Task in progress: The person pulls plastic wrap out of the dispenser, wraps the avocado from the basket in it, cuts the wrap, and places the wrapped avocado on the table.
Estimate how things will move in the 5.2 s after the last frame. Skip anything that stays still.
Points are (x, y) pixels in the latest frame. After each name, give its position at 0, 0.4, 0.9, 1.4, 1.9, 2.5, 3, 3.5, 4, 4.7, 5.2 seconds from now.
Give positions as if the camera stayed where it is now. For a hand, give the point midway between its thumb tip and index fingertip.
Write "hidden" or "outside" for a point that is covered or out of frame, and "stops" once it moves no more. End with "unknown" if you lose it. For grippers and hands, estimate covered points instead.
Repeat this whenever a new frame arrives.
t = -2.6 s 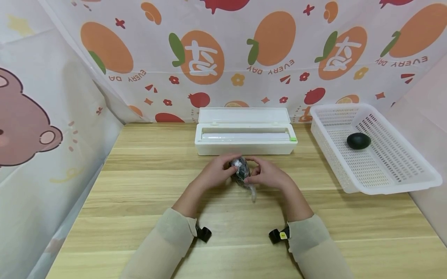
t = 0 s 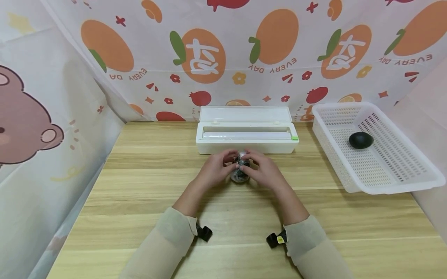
left hand: (227, 160) (231, 160) (229, 159) (229, 160) (231, 162) (233, 165) (234, 165) (231, 164) (232, 164) (227, 170) (232, 167)
right hand: (229, 164) (234, 161) (233, 161) (230, 164) (240, 157) (235, 159) (234, 161) (232, 165) (234, 165) (238, 159) (232, 161)

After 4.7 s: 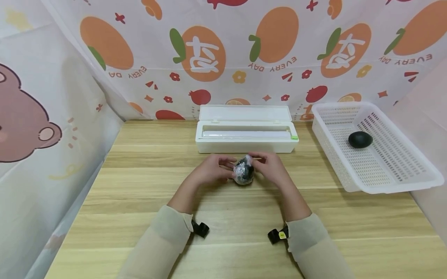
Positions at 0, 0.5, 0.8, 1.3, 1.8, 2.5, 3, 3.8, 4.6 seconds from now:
avocado wrapped in plastic film: (243, 171) (246, 171) (247, 171) (248, 171) (249, 170) (249, 167) (243, 164) (197, 156) (174, 132)
left hand: (226, 169) (231, 166) (234, 168) (235, 168) (235, 167) (231, 165) (236, 164) (190, 156) (162, 132)
right hand: (237, 158) (231, 160) (234, 158) (235, 159) (234, 161) (238, 156) (233, 157) (237, 153) (268, 140)

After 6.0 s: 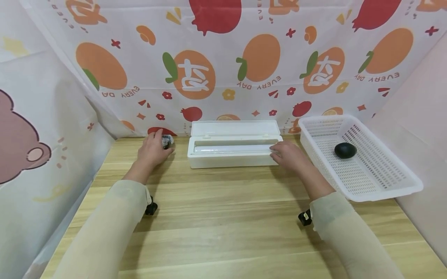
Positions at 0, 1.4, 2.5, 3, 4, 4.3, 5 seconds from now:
clear plastic wrap sheet: hidden (236, 150) (236, 146) (236, 145) (237, 143) stops
left hand: (155, 138) (188, 153) (188, 144) (186, 143) (184, 137) (184, 136) (181, 131)
right hand: (259, 152) (264, 150) (260, 144) (261, 143) (265, 137) (265, 137) (267, 131)

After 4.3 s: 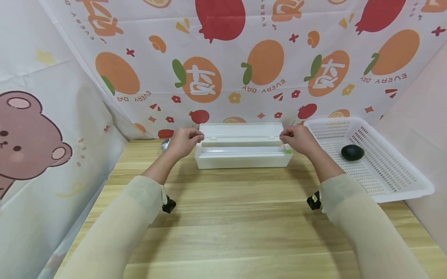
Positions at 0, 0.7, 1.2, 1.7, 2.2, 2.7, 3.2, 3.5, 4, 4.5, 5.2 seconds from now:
clear plastic wrap sheet: (242, 144) (242, 141) (240, 139) (240, 137) (241, 134) (240, 131) (239, 129) (239, 127) (239, 122) (240, 118) (241, 112)
left hand: (191, 137) (189, 132) (185, 127) (184, 121) (183, 115) (181, 113) (180, 110) (179, 107) (178, 92) (177, 83) (176, 68)
right hand: (270, 138) (272, 133) (271, 128) (272, 121) (273, 115) (274, 107) (273, 100) (273, 95) (274, 87) (278, 79) (283, 64)

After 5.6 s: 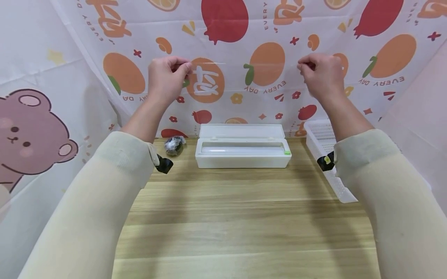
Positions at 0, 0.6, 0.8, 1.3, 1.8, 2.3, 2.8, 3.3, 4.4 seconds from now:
clear plastic wrap sheet: (244, 110) (243, 105) (243, 103) (242, 98) (242, 96) (242, 97) (242, 156) (237, 200) (236, 201)
left hand: (180, 63) (174, 49) (173, 47) (169, 40) (164, 35) (162, 38) (164, 151) (177, 230) (178, 234)
right hand: (288, 59) (289, 49) (289, 47) (293, 41) (296, 32) (304, 36) (297, 166) (268, 236) (267, 243)

